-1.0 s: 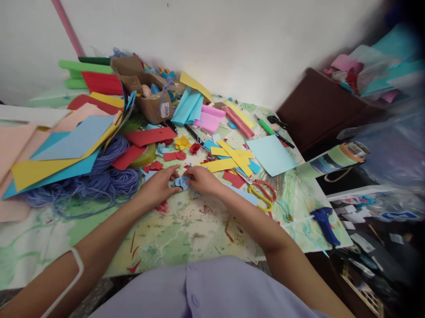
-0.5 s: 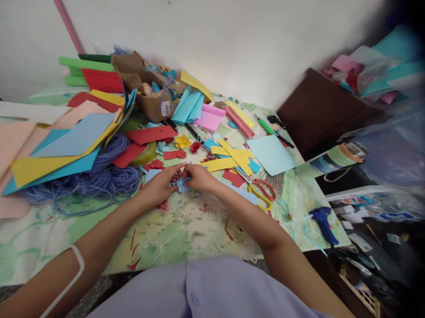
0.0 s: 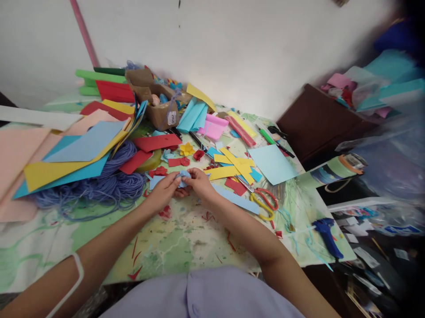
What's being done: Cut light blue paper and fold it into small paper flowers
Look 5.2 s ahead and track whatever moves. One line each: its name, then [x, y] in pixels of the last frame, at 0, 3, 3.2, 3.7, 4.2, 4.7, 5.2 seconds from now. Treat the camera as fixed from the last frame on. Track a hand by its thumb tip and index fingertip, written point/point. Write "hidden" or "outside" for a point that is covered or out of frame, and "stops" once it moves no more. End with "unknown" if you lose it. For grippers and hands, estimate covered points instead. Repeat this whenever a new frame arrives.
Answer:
light blue paper sheet: [86, 143] [169, 165] [204, 222] [198, 222] [199, 216] stops
left hand: [185, 178]/[187, 176] [166, 214]/[172, 205] [180, 239]/[192, 237] [178, 246]/[184, 237] [174, 221]/[169, 221] [175, 216]/[169, 217] [177, 216]/[169, 217]
right hand: [182, 178]/[183, 176] [223, 227]/[237, 208] [218, 248]/[209, 242] [220, 244]/[215, 237] [222, 223]/[223, 227] [220, 217]/[222, 223] [219, 216]/[221, 221]

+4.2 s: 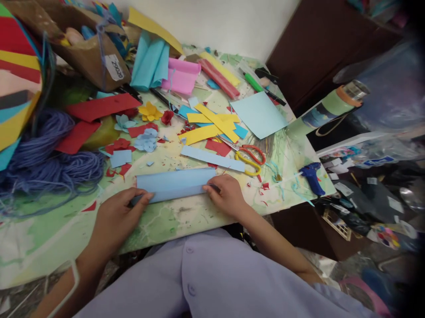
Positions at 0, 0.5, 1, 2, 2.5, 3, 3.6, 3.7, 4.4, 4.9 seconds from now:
left hand: [149, 195]/[147, 195] [150, 189]/[145, 192] [152, 189]/[146, 191] [154, 186]/[147, 193] [157, 194]/[170, 185] [182, 198]/[181, 177] [180, 197]/[179, 178] [180, 197]/[178, 179] [191, 207]/[190, 184] [190, 206]/[190, 185]
right hand: [204, 187]/[207, 190] [202, 181]/[206, 186] [201, 181]/[206, 185] [199, 180]/[208, 182] [200, 180]/[208, 176] [205, 178]/[210, 181] [206, 177]/[209, 181] [207, 178]/[208, 179] [190, 191]/[191, 173] [199, 200]/[204, 172]

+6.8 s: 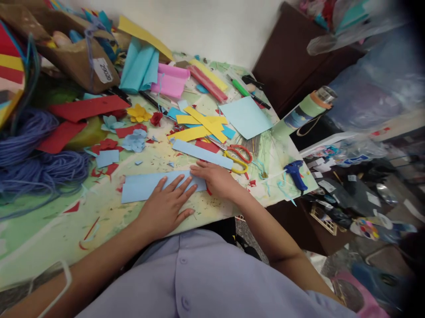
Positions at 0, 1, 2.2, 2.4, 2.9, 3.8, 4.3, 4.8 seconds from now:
light blue paper sheet: [163, 184] [130, 98] [140, 127] [141, 129] [146, 139] [135, 159] [140, 156] [152, 164]
red and yellow scissors: [234, 155] [235, 139] [230, 157] [229, 160] [222, 165] [210, 179] stops
left hand: [192, 207]/[196, 188] [130, 78]/[140, 77] [154, 108]/[161, 115] [155, 111]/[167, 115] [164, 125]/[174, 131] [162, 155]/[161, 154] [155, 151]/[157, 150] [155, 154]/[152, 155]
right hand: [205, 178]/[189, 172] [249, 151]/[239, 134] [244, 150]/[220, 170] [242, 152]/[218, 172] [231, 159]/[216, 183] [211, 178]/[202, 188] [206, 185]/[204, 187] [211, 181]/[208, 190]

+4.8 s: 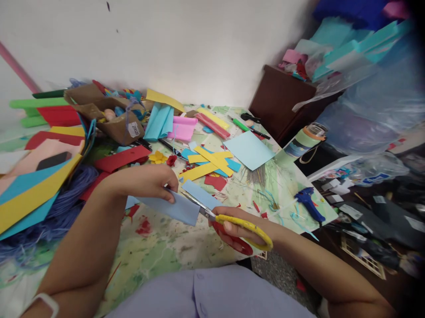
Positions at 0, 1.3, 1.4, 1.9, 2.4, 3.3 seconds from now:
light blue paper sheet: [170, 207] [173, 204] [177, 203] [175, 201] [179, 200] [175, 201]
red and yellow scissors: [222, 223] [216, 215] [215, 214] [215, 213] [223, 209] [242, 209]
left hand: [173, 198]/[171, 198] [170, 192]/[168, 194] [171, 192]/[169, 193] [168, 190]/[167, 190] [164, 184]/[159, 189] [161, 185]/[151, 189]
right hand: [223, 226]/[220, 233] [216, 219]/[217, 229] [213, 216]/[217, 230] [211, 222]/[210, 224] [222, 217]/[223, 226] [245, 225]/[236, 223]

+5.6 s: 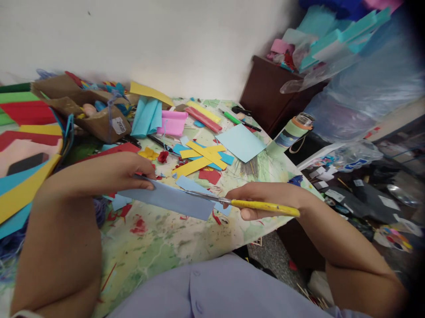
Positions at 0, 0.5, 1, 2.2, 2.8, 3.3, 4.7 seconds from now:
light blue paper sheet: hidden hidden [172, 201] [173, 202] [174, 199] [180, 203] [182, 198]
red and yellow scissors: [236, 203] [237, 203] [234, 205] [217, 202] [217, 200] [213, 199] [212, 195]
right hand: [239, 220]/[230, 216] [239, 220]/[232, 218] [236, 224]/[229, 218] [216, 211]/[227, 212] [218, 211]/[221, 212] [212, 202]/[220, 211] [213, 202]/[219, 205]

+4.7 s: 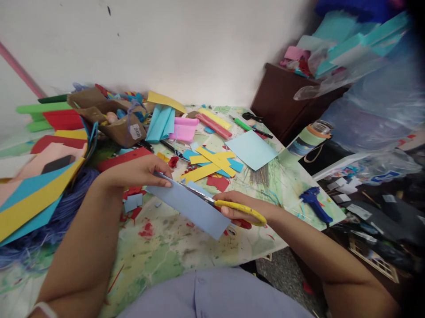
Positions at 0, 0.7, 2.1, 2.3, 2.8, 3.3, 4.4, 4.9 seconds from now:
light blue paper sheet: [189, 206] [191, 207] [197, 216] [196, 223] [199, 227] [193, 209] [183, 197] hidden
red and yellow scissors: [219, 205] [217, 202] [215, 205] [212, 204] [208, 203] [209, 197] [219, 185] [220, 187]
left hand: [174, 186]/[169, 188] [172, 184]/[169, 185] [178, 184]/[178, 185] [179, 185]/[180, 185] [180, 188]/[179, 188] [178, 177]/[175, 179] [166, 175]/[172, 169] unknown
right hand: [220, 213]/[226, 216] [216, 211]/[222, 214] [212, 208]/[216, 215] [210, 205]/[212, 215] [205, 208]/[210, 212] [202, 215]/[204, 200] [207, 196]/[209, 186] [208, 199]/[209, 187]

